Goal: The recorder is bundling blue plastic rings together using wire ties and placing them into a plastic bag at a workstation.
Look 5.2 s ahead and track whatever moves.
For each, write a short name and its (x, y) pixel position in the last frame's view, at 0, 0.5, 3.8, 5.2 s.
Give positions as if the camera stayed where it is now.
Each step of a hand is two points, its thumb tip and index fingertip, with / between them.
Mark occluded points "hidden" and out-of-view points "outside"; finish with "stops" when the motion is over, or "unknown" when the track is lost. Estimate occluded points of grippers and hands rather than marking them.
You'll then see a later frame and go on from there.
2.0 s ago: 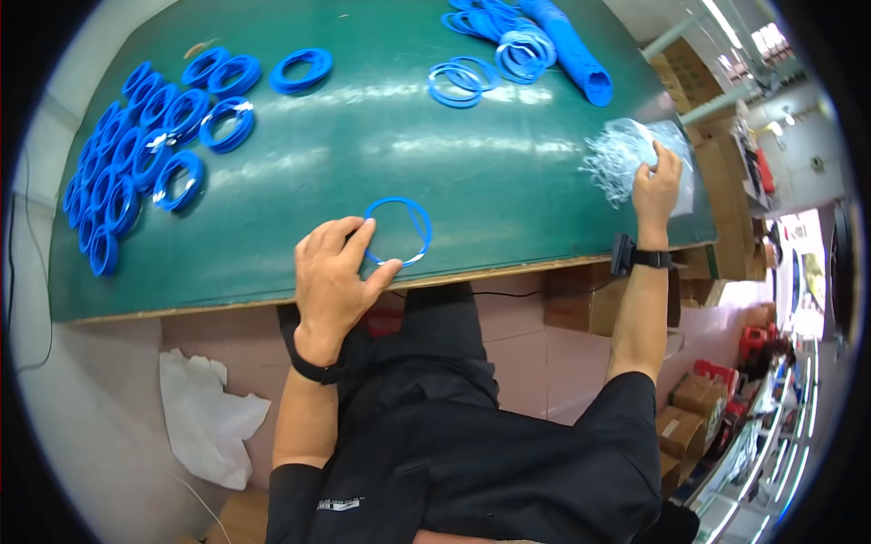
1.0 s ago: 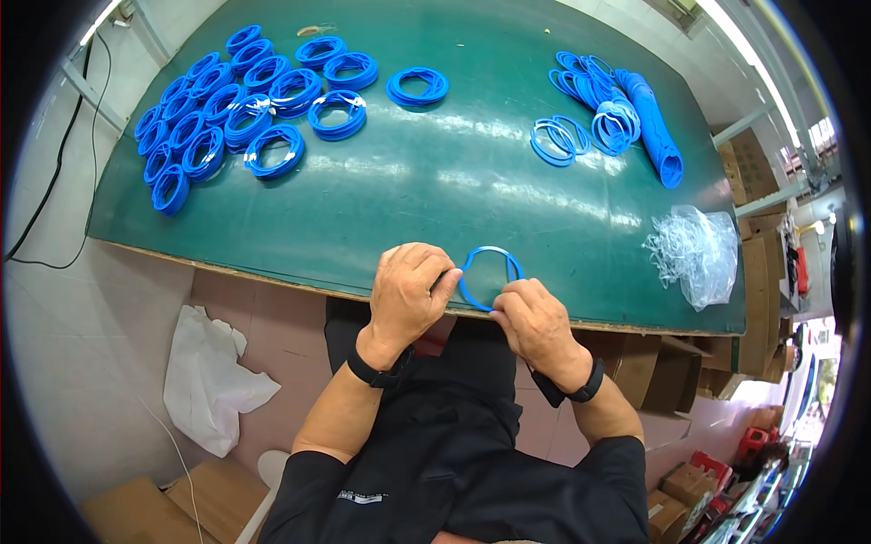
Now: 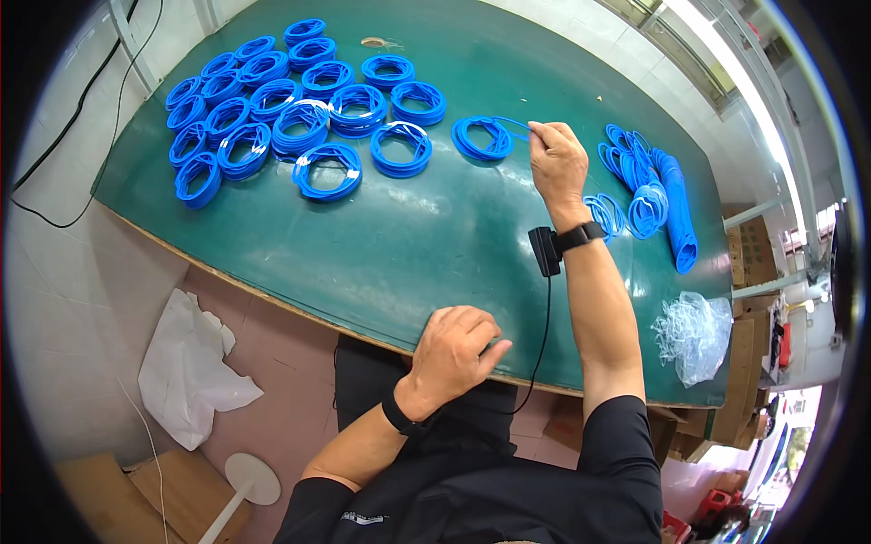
blue plastic ring: (514, 131) (478, 135) hidden hidden
blue plastic ring: (593, 221) (593, 221) (585, 223) (588, 264)
right hand: (530, 132)/(528, 124) (483, 152)/(484, 146) (600, 223)/(604, 216) (613, 256)/(613, 248)

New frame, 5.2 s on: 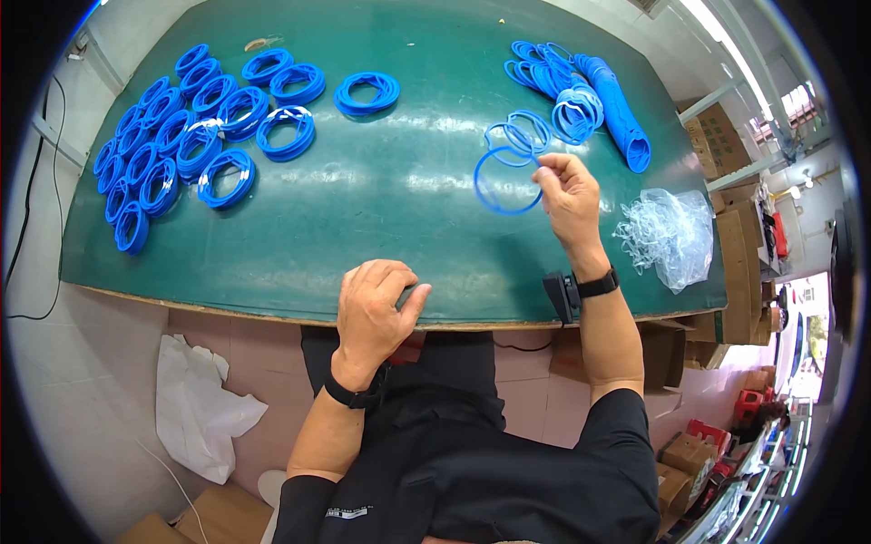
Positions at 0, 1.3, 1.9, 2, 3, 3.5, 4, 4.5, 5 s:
blue plastic ring: (508, 181) (451, 253) (448, 266) (448, 266) (450, 267) (446, 266) (448, 268) (448, 268) (443, 273)
left hand: (423, 288)/(412, 284) (421, 286)/(409, 273) (428, 293)/(421, 273) (428, 293)/(421, 273) (428, 290)/(419, 271) stops
right hand: (542, 167)/(539, 159) (450, 281)/(450, 262) (447, 310)/(443, 291) (447, 310)/(443, 292) (467, 288)/(471, 254) (454, 302)/(471, 291) (437, 304)/(458, 304) (460, 303)/(464, 297) (446, 281)/(445, 272)

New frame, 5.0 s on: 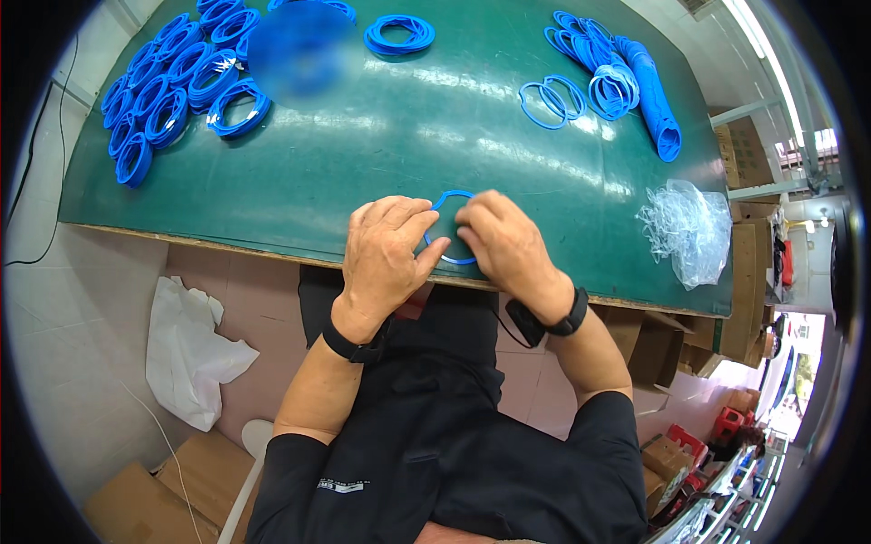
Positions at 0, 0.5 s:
left hand: (440, 242)/(433, 216) (448, 259)/(437, 216)
right hand: (461, 236)/(461, 226) (456, 203)/(450, 193)

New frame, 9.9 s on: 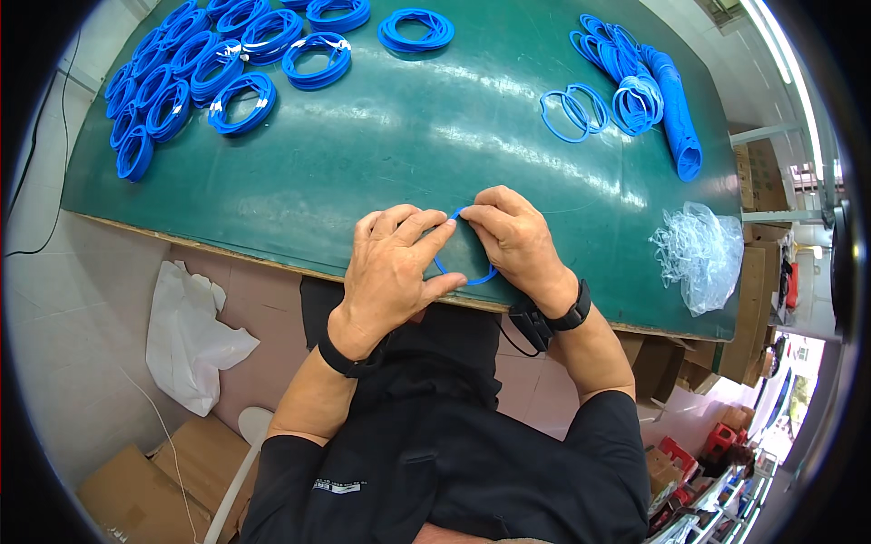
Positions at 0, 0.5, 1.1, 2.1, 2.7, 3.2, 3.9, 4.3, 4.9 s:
thin blue plastic strip: hidden hidden hidden hidden hidden (464, 253) (484, 264) (489, 271) (492, 277)
right hand: (473, 220)/(469, 214) (475, 216)/(472, 206) (476, 212)/(466, 205) (479, 221)/(476, 216) (474, 241)/(473, 238) (482, 255)/(483, 254) (500, 266)/(504, 267) (507, 276)/(509, 274) (503, 297)/(507, 290)

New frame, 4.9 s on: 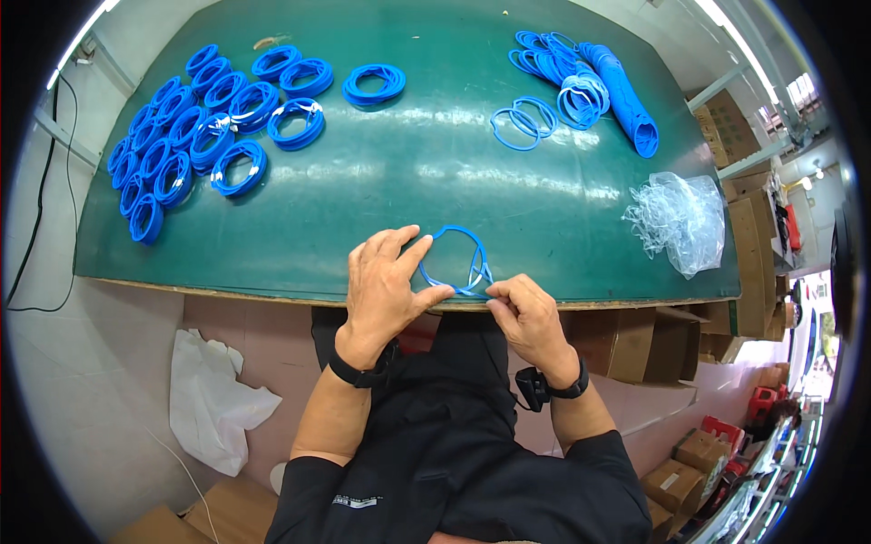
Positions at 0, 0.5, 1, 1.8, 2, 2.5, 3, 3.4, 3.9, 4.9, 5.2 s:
blue plastic ring: (453, 261) (451, 256) (450, 253) (446, 247) (444, 246) (442, 247) (438, 254) (441, 251) (441, 278) (467, 274) (446, 191)
thin blue plastic strip: (475, 280) (487, 291) (495, 302) (578, 309) (654, 245) (666, 234) (666, 230) (666, 230) (666, 230) hidden hidden
left hand: (443, 293)/(426, 241) (441, 291)/(424, 238) (439, 288)/(419, 240) (433, 274)/(413, 236) (430, 273)/(410, 235) (425, 274)/(410, 236) (440, 279)/(433, 229) (431, 306)/(430, 272) (422, 314)/(426, 304) (417, 284)/(409, 264) (396, 267)/(385, 249)
right hand: (493, 299)/(495, 292) (508, 308)/(509, 305) (516, 329)/(519, 327) (593, 313)/(595, 314) (669, 245)/(669, 245) (667, 237)/(671, 232) (681, 242)/(687, 234) (639, 265)/(643, 255) (569, 283)/(571, 272) (493, 281)/(491, 273) (483, 190)/(482, 183)

